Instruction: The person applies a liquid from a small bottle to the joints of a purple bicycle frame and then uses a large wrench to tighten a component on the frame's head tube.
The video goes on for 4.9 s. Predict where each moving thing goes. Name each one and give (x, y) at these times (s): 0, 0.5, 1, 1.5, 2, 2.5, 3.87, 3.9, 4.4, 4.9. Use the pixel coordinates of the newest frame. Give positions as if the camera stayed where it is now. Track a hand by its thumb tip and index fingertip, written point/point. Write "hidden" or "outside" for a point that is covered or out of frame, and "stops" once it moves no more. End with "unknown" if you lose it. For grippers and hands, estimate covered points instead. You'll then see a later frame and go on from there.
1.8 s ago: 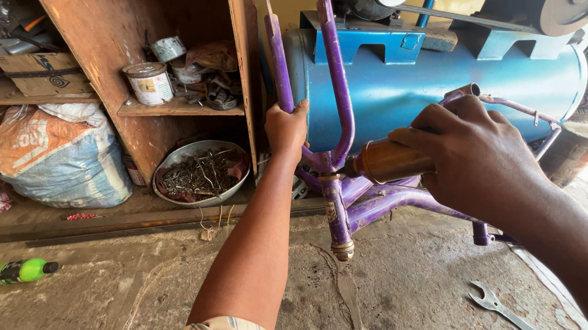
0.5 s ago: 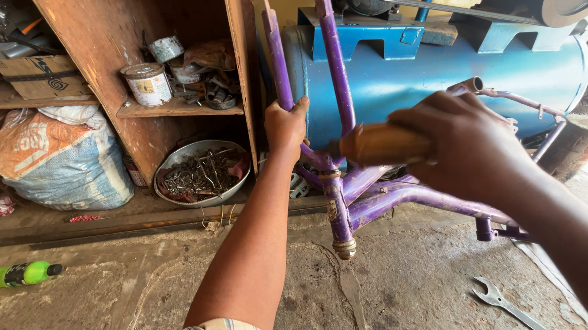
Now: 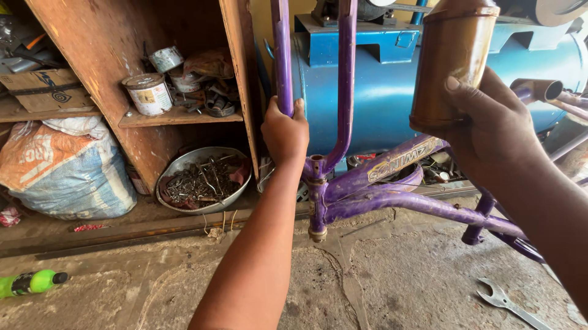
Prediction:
purple bicycle frame with fork: (400, 163) (404, 168) (416, 172) (406, 171) (415, 159) (388, 169) (350, 218) (349, 220) (348, 224) (344, 222)
brown oil bottle with black nozzle: (452, 64) (467, 73) (466, 81) (435, 131) (453, 229) (424, 250) (399, 235) (399, 240) (390, 289) (369, 292)
left hand: (302, 99)/(292, 104) (308, 108)/(307, 113) (329, 108)/(326, 111) (327, 97)/(320, 106) (311, 107)/(306, 118) (287, 127)/(281, 140) (270, 216)/(271, 227) (270, 216)/(271, 227) (272, 221)/(263, 226) (300, 261)/(296, 276)
right hand: (454, 84)/(443, 59) (470, 88)/(459, 74) (469, 90)/(457, 79) (448, 155)/(430, 128) (469, 264)/(455, 204) (445, 273)/(426, 225) (408, 264)/(406, 218) (408, 266)/(405, 221) (403, 314)/(392, 268) (385, 310)/(367, 272)

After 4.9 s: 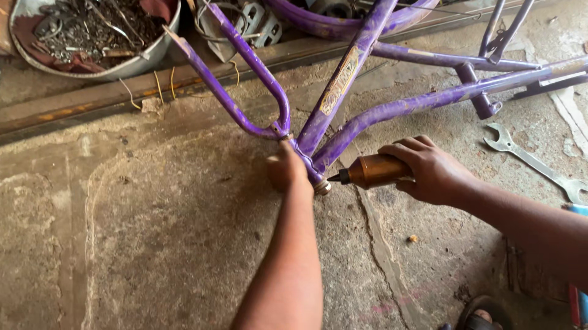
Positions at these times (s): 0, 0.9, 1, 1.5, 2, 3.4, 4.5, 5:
brown oil bottle with black nozzle: (377, 171) (370, 172) (368, 172) (363, 174) (367, 172) (365, 171) (390, 127) (438, 155)
left hand: (284, 140)/(281, 156) (302, 146)/(300, 150) (302, 146)/(300, 151) (300, 148)/(296, 153) (299, 147)/(296, 151) (297, 148)/(295, 153) (274, 129)/(282, 140) (250, 122)/(271, 131)
right hand: (395, 188)/(375, 148) (391, 185)/(371, 147) (390, 184)/(369, 147) (385, 185)/(362, 150) (390, 181)/(366, 146) (390, 173)/(365, 146) (390, 156)/(404, 118) (415, 174)/(454, 155)

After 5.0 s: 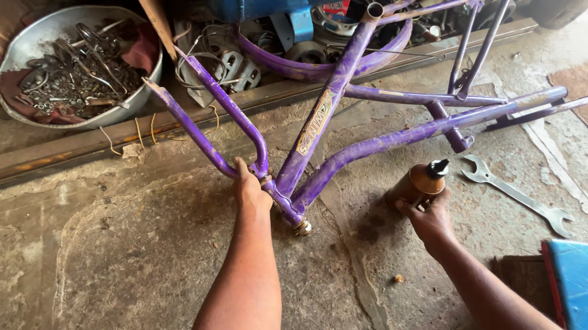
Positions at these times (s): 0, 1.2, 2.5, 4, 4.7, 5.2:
purple bicycle frame with fork: (315, 123) (412, 56) outside outside outside outside
brown oil bottle with black nozzle: (418, 185) (429, 205) stops
left hand: (236, 156)/(257, 163) (289, 77)/(320, 74) outside unknown
right hand: (399, 203)/(434, 183) (431, 52)/(445, 44) outside outside outside outside

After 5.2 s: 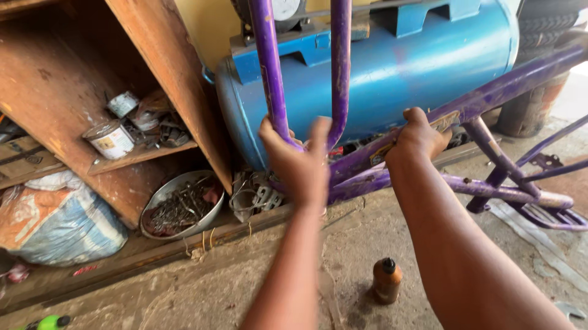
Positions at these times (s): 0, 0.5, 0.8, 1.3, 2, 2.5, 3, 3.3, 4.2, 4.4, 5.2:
purple bicycle frame with fork: (432, 124) (439, 127) (439, 123) (435, 117) (451, 102) (445, 110) (435, 109) (424, 114) (423, 119) (432, 127) (310, 25)
left hand: (322, 114)/(276, 113) (290, 73)/(344, 98) (309, 95)/(282, 102) (322, 88)/(319, 103) (377, 97)/(280, 79) (413, 148)/(399, 146) (351, 124)/(289, 91) (328, 125)/(256, 85) (344, 158)/(291, 120) (321, 140)/(278, 98) (327, 150)/(300, 147)
right hand: (408, 111)/(443, 117) (411, 116)/(441, 120) (416, 105)/(451, 116) (424, 100)/(453, 109) (430, 85)/(445, 93) (420, 89)/(443, 101) (404, 95)/(433, 107) (400, 100)/(433, 110) (399, 104)/(426, 113) (401, 108)/(436, 121) (308, 24)/(296, 32)

